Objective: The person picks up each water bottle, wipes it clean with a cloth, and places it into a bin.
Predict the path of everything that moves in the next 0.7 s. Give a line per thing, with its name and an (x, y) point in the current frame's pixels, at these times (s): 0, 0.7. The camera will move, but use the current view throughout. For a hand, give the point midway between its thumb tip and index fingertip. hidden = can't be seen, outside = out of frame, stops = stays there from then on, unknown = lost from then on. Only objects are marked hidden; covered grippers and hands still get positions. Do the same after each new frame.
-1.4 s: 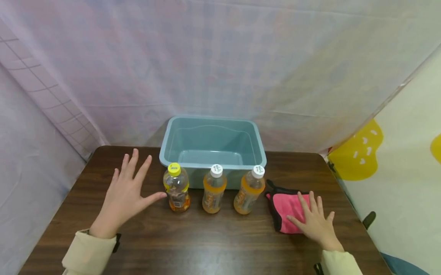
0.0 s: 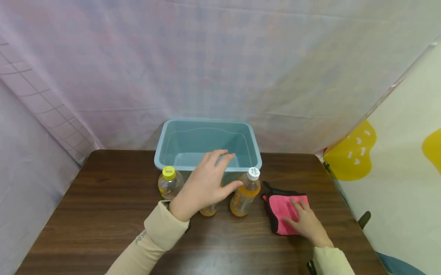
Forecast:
left hand: (244, 168) (259, 175)

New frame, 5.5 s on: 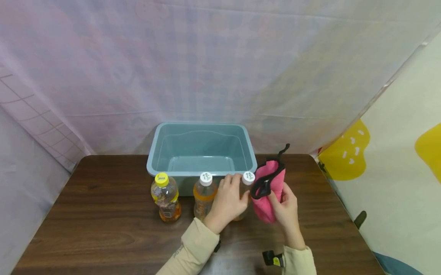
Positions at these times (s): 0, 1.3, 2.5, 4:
pink cloth with black trim: (267, 189) (254, 215) (261, 191) (253, 218)
right hand: (273, 186) (260, 203) (266, 186) (259, 209)

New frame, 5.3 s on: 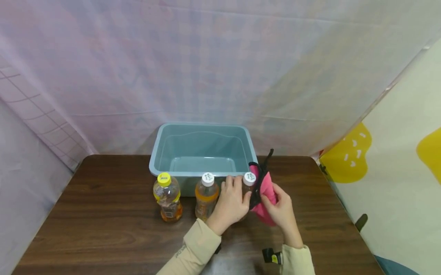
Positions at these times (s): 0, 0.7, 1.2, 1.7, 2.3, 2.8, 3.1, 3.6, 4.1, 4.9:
pink cloth with black trim: (264, 194) (260, 203) (252, 223) (253, 222) (262, 217) (269, 218) (270, 216) (271, 215) (270, 197) (263, 200)
right hand: (268, 189) (263, 200) (258, 211) (258, 211) (269, 213) (275, 213) (276, 212) (279, 211) (275, 196) (267, 198)

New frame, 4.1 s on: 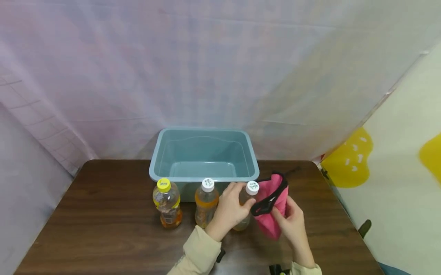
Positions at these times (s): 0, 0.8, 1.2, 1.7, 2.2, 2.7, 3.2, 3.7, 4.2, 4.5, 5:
pink cloth with black trim: (271, 202) (264, 205) (257, 221) (255, 228) (261, 214) (264, 201) (264, 206) (257, 221) (255, 228) (260, 216) (265, 202)
right hand: (276, 201) (267, 203) (261, 212) (261, 218) (265, 209) (268, 198) (268, 202) (261, 214) (260, 217) (264, 209) (270, 200)

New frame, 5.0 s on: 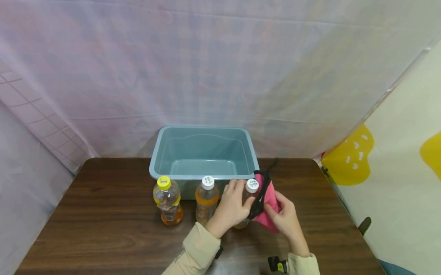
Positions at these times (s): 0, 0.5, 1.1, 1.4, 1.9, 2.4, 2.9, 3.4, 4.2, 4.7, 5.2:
pink cloth with black trim: (265, 200) (265, 201) (255, 226) (255, 227) (257, 229) (272, 226) (273, 224) (275, 221) (267, 196) (265, 209) (257, 227)
right hand: (270, 198) (269, 198) (261, 214) (260, 216) (262, 217) (280, 221) (280, 220) (282, 217) (272, 194) (267, 204) (262, 216)

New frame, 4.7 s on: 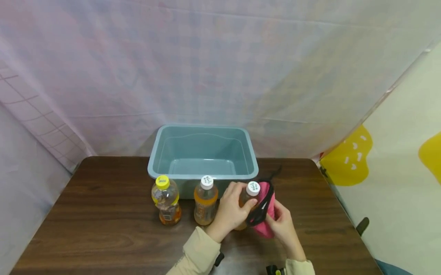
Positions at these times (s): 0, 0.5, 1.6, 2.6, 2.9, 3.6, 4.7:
pink cloth with black trim: (264, 209) (255, 227) (265, 202) (255, 227) (255, 228) (266, 206) (257, 227)
right hand: (266, 204) (260, 216) (270, 201) (261, 215) (259, 218) (270, 201) (261, 215)

